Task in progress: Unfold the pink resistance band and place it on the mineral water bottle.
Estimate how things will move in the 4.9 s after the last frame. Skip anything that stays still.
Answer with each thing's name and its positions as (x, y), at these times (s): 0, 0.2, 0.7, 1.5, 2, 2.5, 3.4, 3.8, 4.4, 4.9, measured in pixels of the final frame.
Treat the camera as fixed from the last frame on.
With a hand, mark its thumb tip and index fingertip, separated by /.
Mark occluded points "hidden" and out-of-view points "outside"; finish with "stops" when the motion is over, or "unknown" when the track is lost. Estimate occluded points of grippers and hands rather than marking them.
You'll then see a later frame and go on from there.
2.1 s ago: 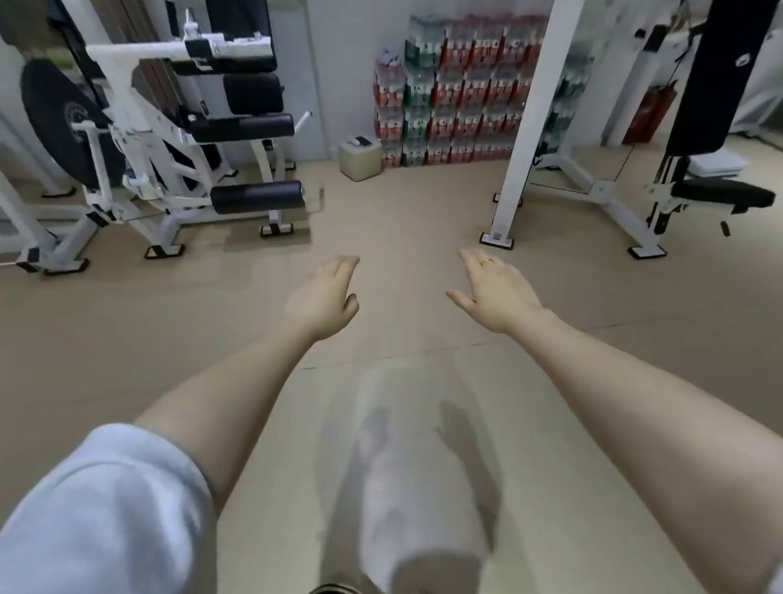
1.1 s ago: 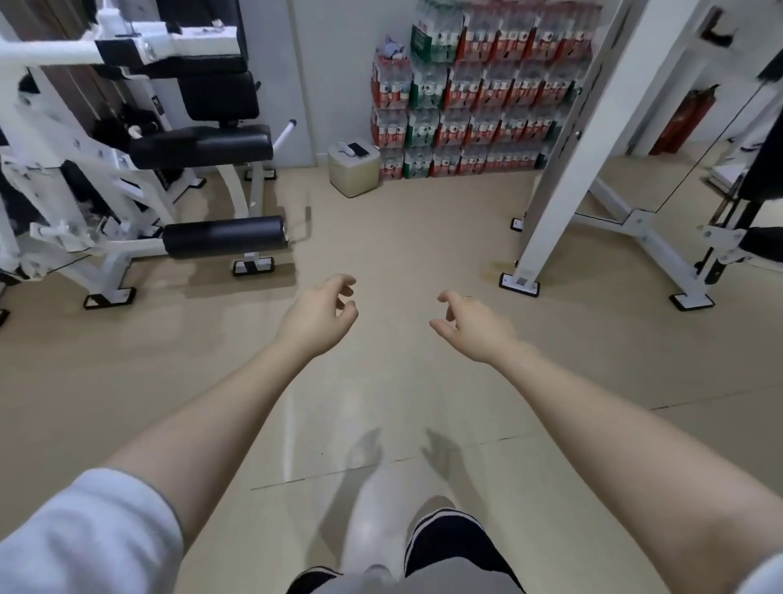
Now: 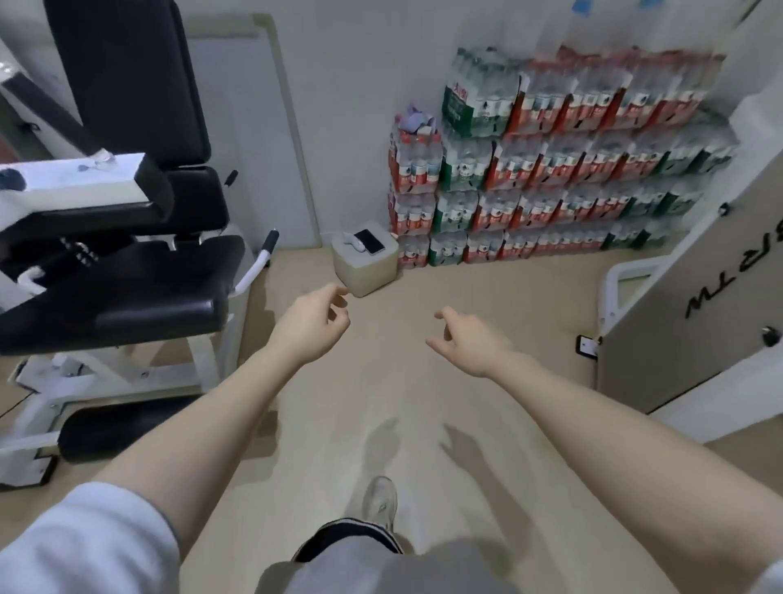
pink resistance band: (412, 119) (412, 119) (412, 119) (412, 119) (413, 118) (408, 136) (470, 1) (484, 37) (474, 47) (450, 61)
white resistance band: hidden hidden (426, 127) (426, 127) (426, 129) (412, 128) (468, 30) (490, 64) (494, 50) (472, 46)
blue resistance band: (422, 124) (422, 124) (422, 124) (422, 124) (418, 121) (413, 136) (465, 4) (480, 39) (475, 17) (467, 16)
left hand: (342, 307)/(348, 288) (379, 232)/(385, 221) (475, 147)/(478, 143) (421, 92)/(418, 92) (416, 109)/(408, 101) (409, 131)/(402, 118) outside (484, 39)/(482, 23) (478, 19)/outside (449, 27)/(452, 20)
right hand: (428, 333)/(437, 311) (445, 260)/(456, 247) (524, 161)/(531, 161) (461, 107)/(458, 110) (419, 105)/(418, 101) (419, 128)/(409, 120) (470, 8)/outside (487, 36)/(495, 29) (483, 29)/(478, 32) (475, 20)/(473, 20)

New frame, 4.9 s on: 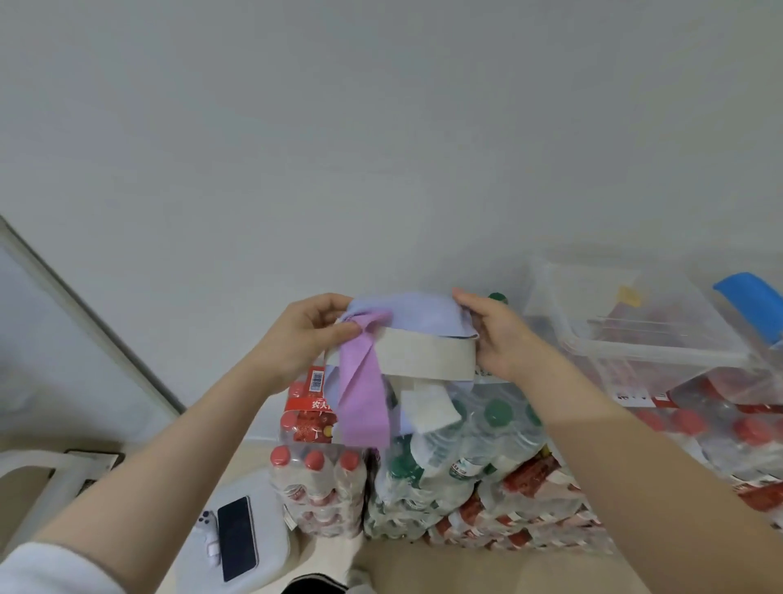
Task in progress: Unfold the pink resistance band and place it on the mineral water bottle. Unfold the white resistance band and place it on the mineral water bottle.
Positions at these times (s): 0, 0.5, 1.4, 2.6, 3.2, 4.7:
pink resistance band: (362, 389) (360, 363) (365, 332) (387, 310) (488, 376) (474, 360)
white resistance band: (425, 367) hidden hidden hidden hidden (310, 399)
blue resistance band: (410, 314) (332, 303) (296, 406) (323, 435) (323, 435) (320, 422)
left hand: (356, 328)/(366, 315) (363, 306)/(356, 293) (318, 348)/(315, 346) (422, 318)/(414, 269) (467, 252)/(472, 262) (319, 422)/(302, 388)
right hand: (444, 299)/(435, 307) (367, 293)/(370, 285) (371, 313)/(372, 293) (417, 303)/(392, 281) (473, 385)/(463, 373) (338, 408)/(336, 396)

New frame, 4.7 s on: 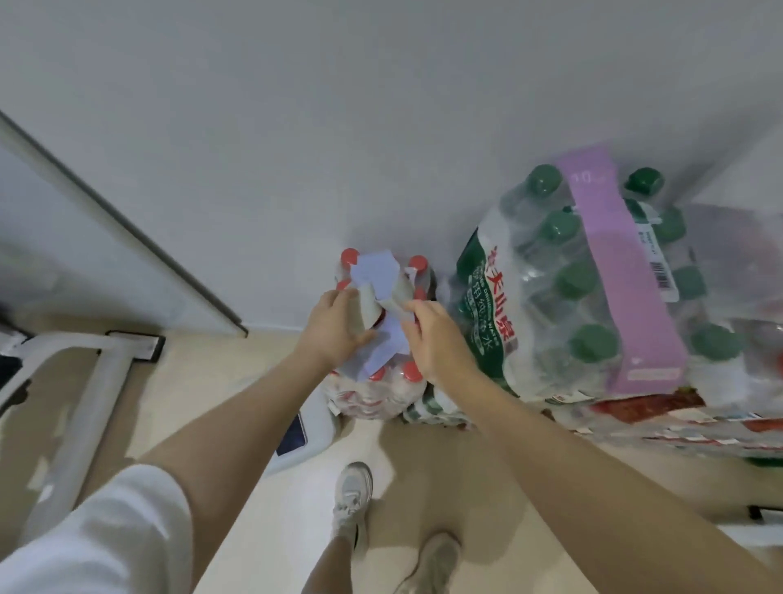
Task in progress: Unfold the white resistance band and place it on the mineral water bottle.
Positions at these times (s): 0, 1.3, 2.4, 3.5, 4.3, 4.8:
white resistance band: (371, 306) (430, 256) (490, 275) (550, 226) (616, 229) (576, 266)
blue resistance band: (379, 331) (393, 297) (391, 336) stops
left hand: (381, 333)/(356, 291) (424, 271)/(419, 248) (396, 295)/(405, 285) (623, 38)/(660, 35) (615, 1)/(642, 17) (583, 183)/(556, 139)
right hand: (406, 318)/(401, 303) (431, 233)/(425, 237) (565, 188)/(543, 208) (681, 84)/(730, 71) (633, 393)/(639, 323) (623, 323)/(625, 290)

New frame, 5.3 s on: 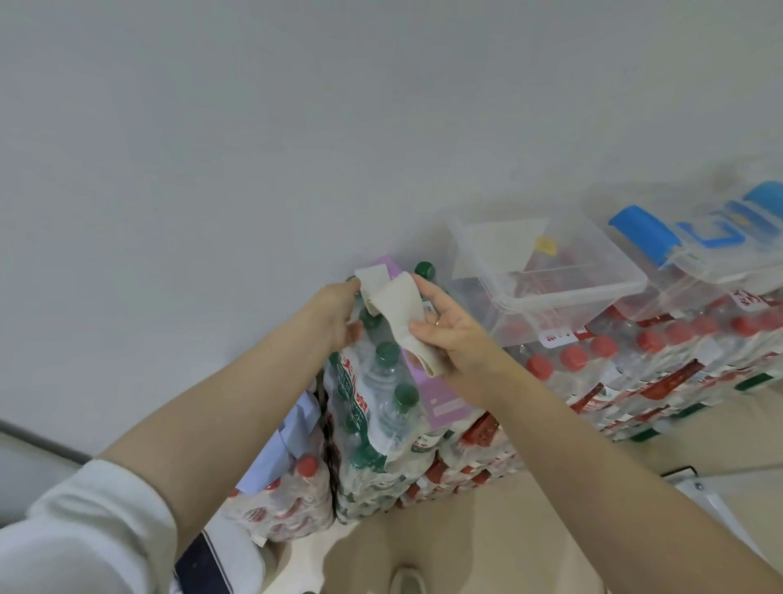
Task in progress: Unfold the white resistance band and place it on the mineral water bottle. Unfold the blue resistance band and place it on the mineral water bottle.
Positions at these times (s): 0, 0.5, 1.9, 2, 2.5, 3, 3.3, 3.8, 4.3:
white resistance band: (403, 312) (388, 314) (387, 356) (378, 346) (401, 346) stops
blue resistance band: (283, 443) (283, 443) (283, 443) (283, 443) (275, 441) (274, 422) (302, 350) (455, 347) (574, 401)
left hand: (368, 285)/(369, 293) (355, 262)/(359, 226) (400, 353)/(399, 319) (360, 338)/(358, 315) (238, 435)/(246, 416) (269, 404)/(275, 382) (301, 387)/(300, 319) (449, 291)/(456, 316) (512, 415)/(533, 427)
right hand: (405, 327)/(397, 277) (404, 361)/(391, 321) (437, 341)/(444, 342) (391, 350)/(389, 354) (287, 431)/(298, 415) (287, 402)/(281, 404) (303, 344)/(302, 349) (532, 247)/(519, 263) (624, 331)/(620, 348)

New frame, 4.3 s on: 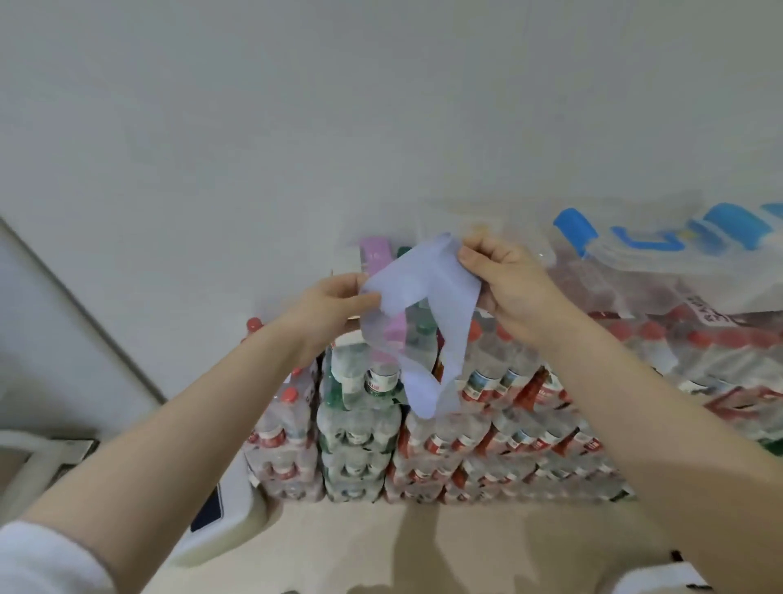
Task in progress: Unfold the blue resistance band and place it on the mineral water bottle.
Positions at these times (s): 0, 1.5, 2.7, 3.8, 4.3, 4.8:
blue resistance band: (434, 306) (387, 383) (377, 365) (393, 356) (388, 294) (403, 275)
transparent storage box: (489, 233) (489, 233) (489, 233) (489, 233) (487, 250) (503, 243)
left hand: (380, 299)/(385, 302) (390, 346)/(394, 340) (284, 396)/(290, 382) (372, 274)/(376, 284) (365, 221)/(369, 231) (402, 206)/(406, 214)
right hand: (458, 250)/(446, 254) (393, 354)/(388, 335) (446, 343)/(446, 302) (466, 345)/(462, 326) (457, 267)/(434, 240) (490, 294)/(474, 254)

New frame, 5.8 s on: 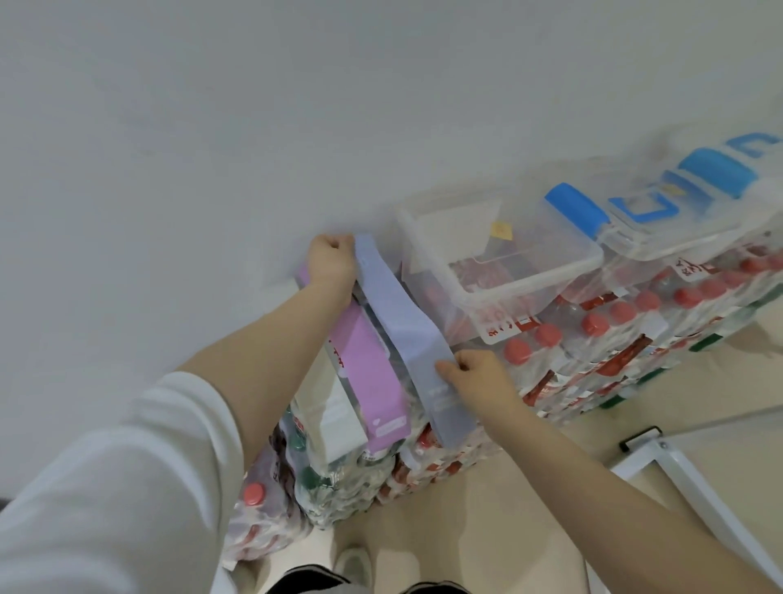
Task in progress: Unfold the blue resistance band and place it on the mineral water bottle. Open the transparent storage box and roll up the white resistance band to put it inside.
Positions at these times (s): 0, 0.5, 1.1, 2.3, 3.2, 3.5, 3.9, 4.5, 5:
blue resistance band: (410, 337) (416, 366) (406, 350) (430, 376) stops
transparent storage box: (495, 260) (495, 260) (495, 260) (495, 260) (501, 253) (497, 253) (506, 255) (499, 256) (461, 265)
left hand: (344, 240)/(343, 250) (383, 272)/(385, 259) (388, 302)/(371, 263) (469, 271)/(424, 252) (456, 311)/(470, 302) (455, 310)/(460, 302) (457, 311)/(458, 300) (451, 306)/(447, 301) (414, 222)/(405, 230)
right hand: (437, 361)/(457, 379) (433, 379)/(440, 391) (456, 406)/(481, 429) (514, 280)/(488, 262) (474, 285)/(466, 272) (486, 292)/(474, 280) (519, 276)/(503, 287) (486, 279)/(496, 280) (536, 290)/(527, 290)

